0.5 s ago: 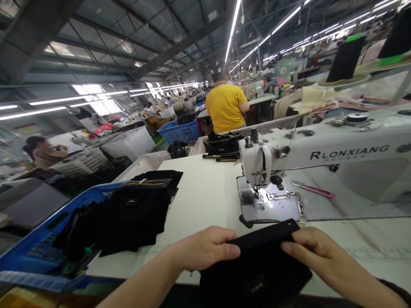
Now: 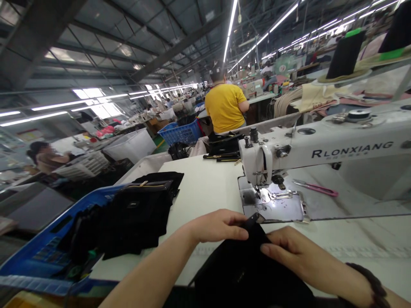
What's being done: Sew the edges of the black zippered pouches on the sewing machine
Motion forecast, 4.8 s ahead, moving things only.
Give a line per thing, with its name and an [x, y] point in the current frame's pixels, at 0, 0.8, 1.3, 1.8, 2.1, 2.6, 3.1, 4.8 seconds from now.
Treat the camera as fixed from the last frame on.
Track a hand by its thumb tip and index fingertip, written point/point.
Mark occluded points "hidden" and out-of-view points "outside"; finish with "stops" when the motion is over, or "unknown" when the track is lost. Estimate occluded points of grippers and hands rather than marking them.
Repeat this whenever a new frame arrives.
black zippered pouch: [247, 269] [221, 254] [224, 241] [226, 238] [228, 232] [230, 232] [233, 236] [241, 209]
left hand: [251, 238]/[254, 235] [234, 207]/[223, 214] [241, 207]/[243, 211] [240, 203]/[238, 210] [242, 200]/[242, 207] [246, 203]/[248, 204] [248, 203]/[247, 203] unknown
right hand: [257, 247]/[281, 262] [265, 257]/[293, 277] [253, 249]/[276, 272] [275, 246]/[259, 246] [268, 232]/[256, 229] [270, 230]/[269, 243] unknown

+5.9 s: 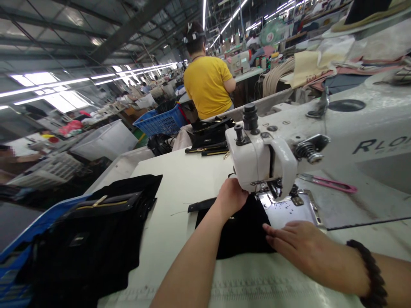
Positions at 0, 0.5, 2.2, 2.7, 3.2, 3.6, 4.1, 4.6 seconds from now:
black zippered pouch: [236, 226] [237, 228] [228, 220] [226, 206] stops
left hand: [246, 189]/[250, 188] [248, 190]/[251, 190] [266, 243]/[274, 237] [258, 229]/[266, 222] [256, 215]/[263, 213] [263, 227]/[268, 222] [267, 231]/[268, 226] [265, 226]/[267, 224]
right hand: [284, 240]/[268, 241] [286, 245]/[268, 244] [280, 250]/[283, 262] [279, 237]/[270, 239] [278, 229]/[267, 229] [280, 229]/[278, 241] [281, 237]/[280, 244] unknown

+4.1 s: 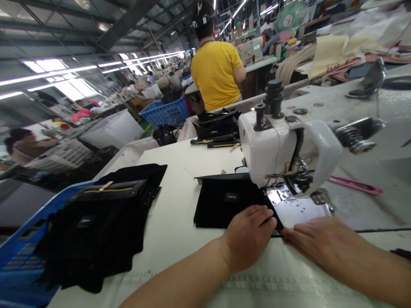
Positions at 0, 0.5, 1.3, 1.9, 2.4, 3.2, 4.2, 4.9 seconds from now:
black zippered pouch: [232, 200] [231, 199] [232, 196] [228, 184] [226, 178] [253, 248] [256, 241] [260, 243]
left hand: [274, 228]/[276, 223] [272, 223]/[275, 220] [272, 226]/[274, 223] [266, 210]/[265, 209] [262, 197]/[259, 199] [263, 238]/[260, 219] [263, 234]/[273, 216] [287, 272]/[277, 236]

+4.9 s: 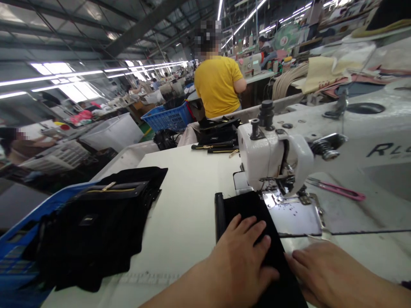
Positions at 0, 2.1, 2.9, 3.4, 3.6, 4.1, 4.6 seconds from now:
black zippered pouch: [256, 244] [250, 237] [240, 197] [235, 183] [234, 177] [231, 175] [236, 231]
left hand: [280, 270]/[271, 237] [281, 301]/[285, 290] [260, 238]/[265, 228] [254, 215]/[258, 206] [251, 207]/[255, 199] [251, 202]/[253, 194] [284, 265]/[269, 231]
right hand: [300, 267]/[296, 278] [320, 300]/outside [293, 242]/[271, 239] [279, 230]/[268, 224] [277, 230]/[266, 223] [274, 227]/[266, 221] [285, 233]/[280, 239]

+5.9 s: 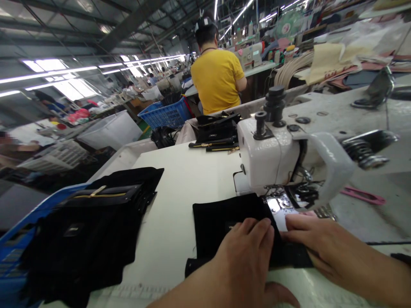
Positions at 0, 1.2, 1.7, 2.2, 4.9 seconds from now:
black zippered pouch: [234, 233] [230, 211] [228, 195] [227, 193] hidden
black zippered pouch: [76, 235] [76, 235] [76, 235] [76, 235] [79, 245]
left hand: [301, 291]/[271, 228] [268, 237]/[269, 218] [261, 222]/[263, 204] [261, 222]/[263, 204] [68, 211]/[76, 204]
right hand: [301, 241]/[282, 249] [306, 230]/[278, 227] [301, 223]/[272, 208] [296, 211]/[262, 202] unknown

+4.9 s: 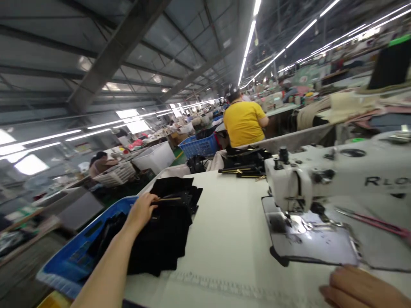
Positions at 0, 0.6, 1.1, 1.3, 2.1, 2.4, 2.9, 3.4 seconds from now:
black zippered pouch: [157, 229] outside outside [288, 307] [277, 301] [272, 300] [268, 294] [264, 274]
left hand: [156, 204]/[159, 201] [246, 285]/[255, 290] outside/[276, 287] outside/[280, 270] [284, 259]/[275, 252] [279, 253]/[273, 252] [270, 243]/[267, 247] [275, 233]/[275, 237]

